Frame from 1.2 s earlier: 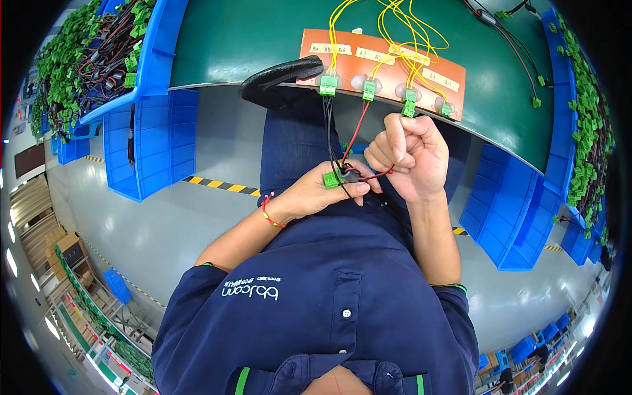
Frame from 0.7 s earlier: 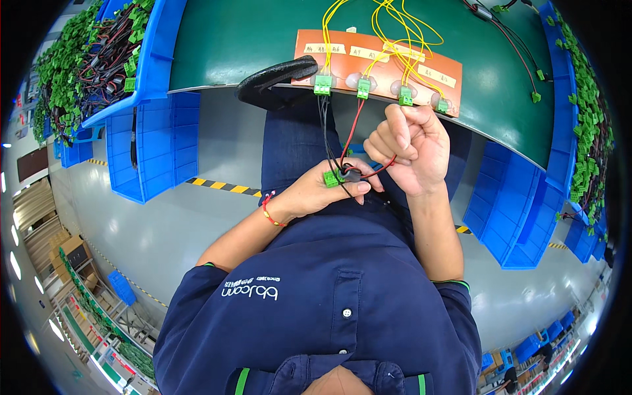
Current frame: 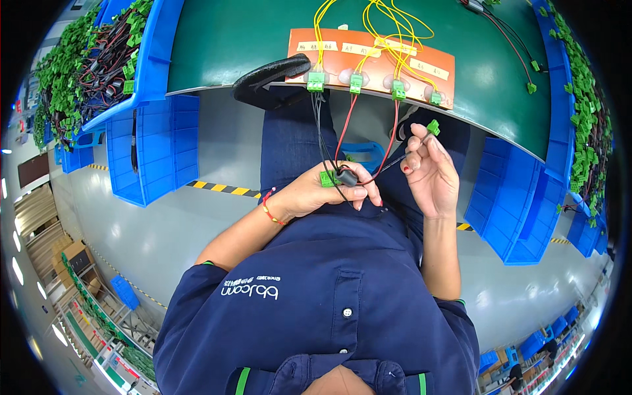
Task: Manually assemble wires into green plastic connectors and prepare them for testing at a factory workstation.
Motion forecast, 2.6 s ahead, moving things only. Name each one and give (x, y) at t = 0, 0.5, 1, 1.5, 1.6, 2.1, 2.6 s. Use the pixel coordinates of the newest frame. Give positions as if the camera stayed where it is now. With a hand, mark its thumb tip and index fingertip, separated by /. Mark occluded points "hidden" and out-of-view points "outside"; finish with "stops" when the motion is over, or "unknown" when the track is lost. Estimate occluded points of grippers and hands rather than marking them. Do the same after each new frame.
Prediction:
red and black wire harness with green connectors: (348, 177) (355, 156) (353, 142) (352, 138) (352, 138) (365, 140) (360, 157)
left hand: (367, 194)/(371, 193) (356, 171)/(367, 162) (332, 167)/(351, 175) (326, 134)/(335, 148) (315, 129)/(329, 136) (335, 92)/(365, 101) (343, 102)/(366, 116)
right hand: (437, 141)/(412, 126) (438, 123)/(410, 121) (372, 201)/(362, 180) (487, 156)/(468, 152) (470, 149)/(456, 145) (473, 142)/(464, 136) (408, 134)/(396, 108)

